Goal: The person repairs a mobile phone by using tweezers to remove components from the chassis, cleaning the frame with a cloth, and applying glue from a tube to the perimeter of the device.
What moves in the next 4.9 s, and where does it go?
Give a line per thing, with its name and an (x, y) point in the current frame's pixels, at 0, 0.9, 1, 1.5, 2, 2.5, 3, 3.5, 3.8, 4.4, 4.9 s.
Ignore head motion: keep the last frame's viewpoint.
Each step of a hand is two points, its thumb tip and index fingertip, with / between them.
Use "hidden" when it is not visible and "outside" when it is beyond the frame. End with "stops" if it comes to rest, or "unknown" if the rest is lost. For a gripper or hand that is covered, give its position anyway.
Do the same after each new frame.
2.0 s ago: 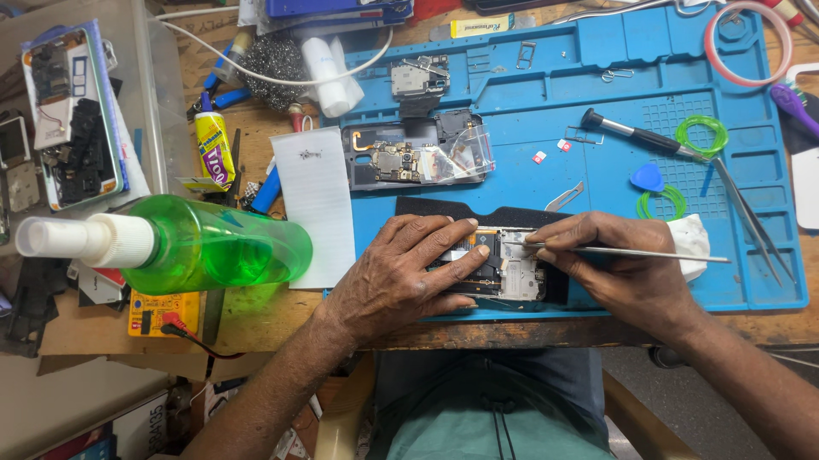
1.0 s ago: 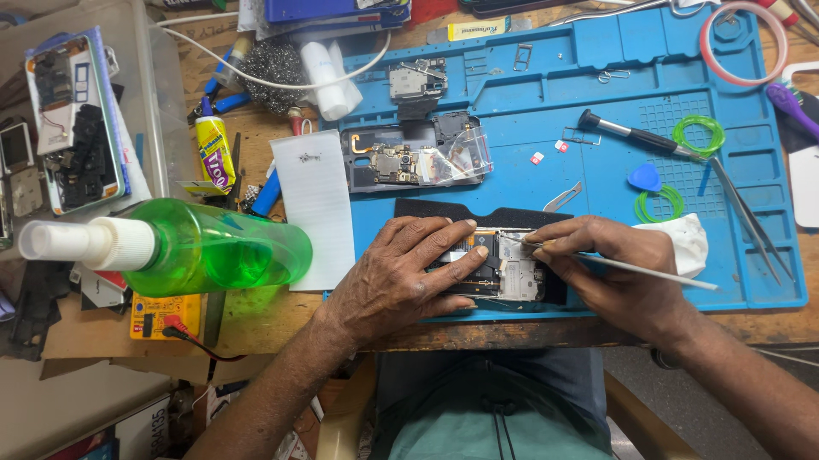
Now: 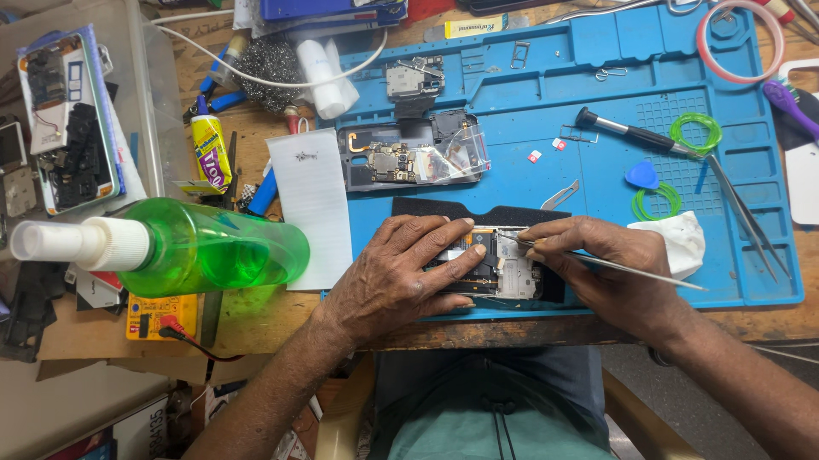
large flat silver tweezers: (604, 263) (573, 229) (580, 216) (583, 235) (591, 229) (600, 219) (597, 224) (673, 172) (727, 183) (738, 193) (738, 193)
purple and mint toothbrush: (796, 112) (796, 112) (796, 112) (796, 112) (796, 112) (796, 112) (796, 112) (796, 112) (796, 112) (676, 204) (506, 278)
right hand: (543, 263)/(540, 248) (521, 244)/(526, 225) (524, 241)/(529, 224) (522, 244)/(527, 229) (527, 245)/(532, 227) (528, 242)/(532, 227) (528, 240)/(533, 226) (589, 229)/(595, 199) (754, 229)/(779, 204) (652, 268)/(631, 215) (574, 274)/(515, 225)

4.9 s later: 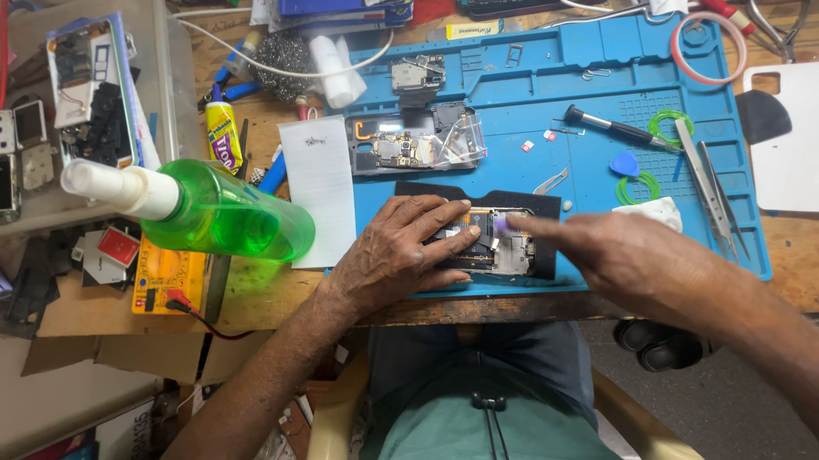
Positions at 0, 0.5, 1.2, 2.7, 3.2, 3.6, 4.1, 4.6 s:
opened phone chassis: (477, 240) (477, 239) (477, 238) (485, 238) (486, 236) (486, 240) (471, 241) (443, 202)
purple and mint toothbrush: (509, 224) (507, 224) (506, 224) (514, 218) (516, 234) (536, 214) (699, 204) (722, 104)
left hand: (463, 282)/(474, 231) (465, 281)/(475, 231) (463, 279)/(474, 228) (488, 283)/(477, 232) (488, 284)/(478, 233) (488, 288)/(478, 235) (463, 282)/(473, 228) (429, 259)/(422, 190)
right hand: (562, 260)/(508, 216) (566, 255)/(506, 209) (564, 262)/(512, 212) (554, 278)/(515, 208) (550, 284)/(507, 213) (570, 274)/(536, 216) (695, 228)/(683, 179) (720, 150)/(730, 119)

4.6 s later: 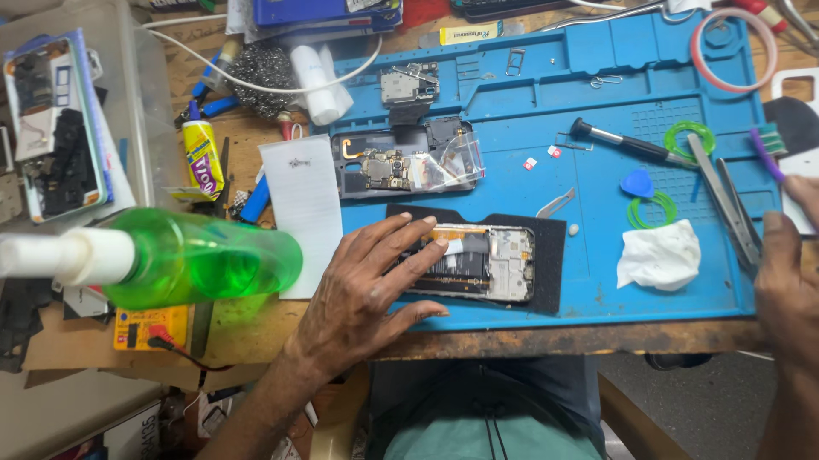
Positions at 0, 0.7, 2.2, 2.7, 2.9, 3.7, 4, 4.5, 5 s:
opened phone chassis: (465, 262) (451, 292) (478, 293) (478, 293) (478, 293) (478, 293) (478, 293) (478, 293) (486, 296)
purple and mint toothbrush: (781, 176) hidden hidden (811, 267) stops
yellow glue tube: (202, 158) (202, 158) (592, 211) (606, 138) (591, 143) (595, 145) (589, 164) (662, 265) (575, 283)
small blue glue cap: (193, 107) (193, 107) (518, 171) (526, 153) (534, 158) (518, 152) (516, 172) (462, 196) (415, 217)
left hand: (445, 316)/(443, 246) (435, 352)/(436, 313) (521, 164)/(531, 146) (530, 167)/(529, 148) (543, 174)/(542, 155) (520, 159)/(512, 142) (519, 162)/(512, 173) (441, 239)/(438, 211) (483, 339)/(489, 282)

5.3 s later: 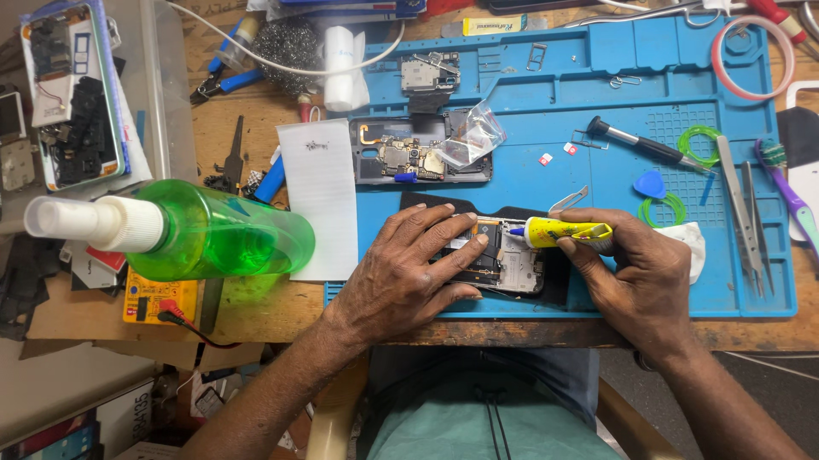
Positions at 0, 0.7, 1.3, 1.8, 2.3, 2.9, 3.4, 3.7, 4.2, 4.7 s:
yellow glue tube: (564, 233) (562, 234) (565, 236) (639, 204) (673, 207) (657, 70) (628, 76) stops
small blue glue cap: (406, 178) (406, 178) (406, 178) (406, 178) (454, 139) (516, 89) (520, 95) stops
left hand: (477, 298)/(481, 242) (478, 299)/(482, 242) (478, 298)/(482, 241) (450, 261)/(453, 216) (406, 179)/(404, 162) (509, 88)/(519, 86) (507, 93)/(516, 91) (513, 99)/(520, 95) (515, 103)/(521, 97) (515, 105)/(521, 99)
right hand: (562, 246)/(568, 214) (562, 247)/(565, 217) (567, 245)/(572, 217) (654, 211)/(649, 194) (666, 211)/(682, 183) (653, 69)/(654, 33) (613, 85)/(625, 46) (611, 87)/(618, 51) stops

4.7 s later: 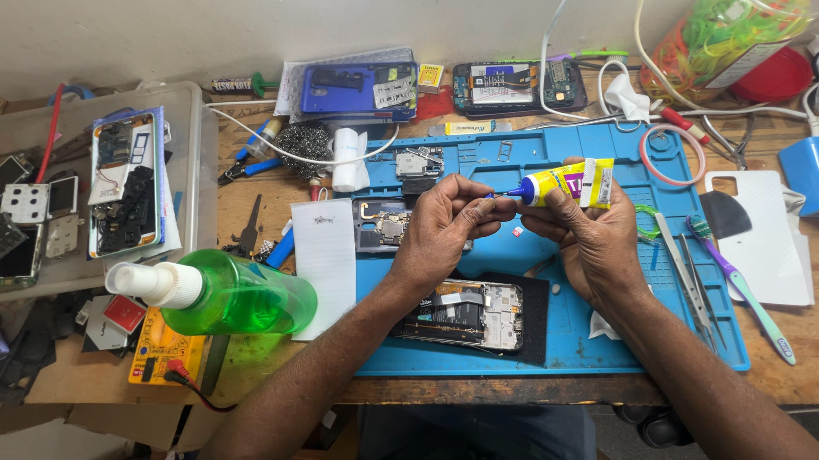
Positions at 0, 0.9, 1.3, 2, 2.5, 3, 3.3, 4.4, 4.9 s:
yellow glue tube: (569, 184) (573, 184) (575, 182) (579, 180) (577, 180) (577, 179) (577, 181) (644, 159) (643, 176)
small blue glue cap: (491, 195) (488, 195) (495, 196) (498, 193) (499, 192) (499, 191) (500, 192) (595, 148) (590, 156)
left hand: (488, 201)/(493, 196) (482, 194)/(494, 196) (483, 194)/(495, 201) (489, 199)/(501, 197) (493, 200)/(503, 198) (491, 200)/(502, 198) (492, 200)/(502, 199) (468, 189)/(459, 184) (469, 190)/(458, 185)
right hand: (558, 191)/(562, 166) (561, 192)/(568, 165) (559, 192)/(568, 164) (564, 190)/(571, 162) (561, 189)/(566, 166) (562, 189)/(566, 164) (562, 191)/(567, 165) (666, 169)/(688, 144) (573, 279)/(566, 267)

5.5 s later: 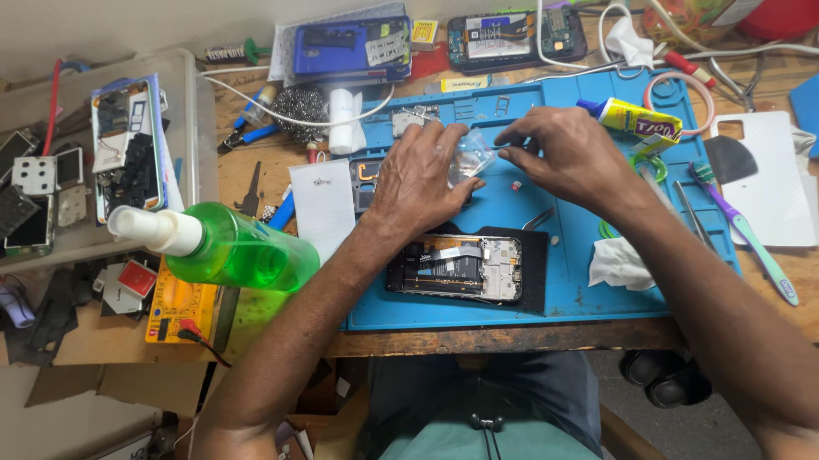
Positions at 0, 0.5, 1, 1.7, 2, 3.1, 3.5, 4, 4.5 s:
small clear plastic parts bag: (473, 155) (466, 153) (470, 126) (468, 134) (507, 220) (531, 229) (507, 182) (481, 125) (480, 133)
left hand: (476, 187)/(462, 133) (468, 175)/(467, 122) (438, 125)/(439, 125) (443, 132)/(443, 128) (472, 161)/(474, 121) (497, 202)/(500, 189) (498, 185)/(500, 168) (467, 144)/(465, 150) (461, 145)/(461, 152)
right hand: (506, 155)/(503, 144) (493, 149)/(495, 141) (510, 130)/(506, 122) (507, 139)/(499, 137) (497, 150)/(489, 145) (558, 212)/(530, 199) (520, 172)/(510, 171) (513, 161)/(508, 158) (505, 173)/(508, 175)

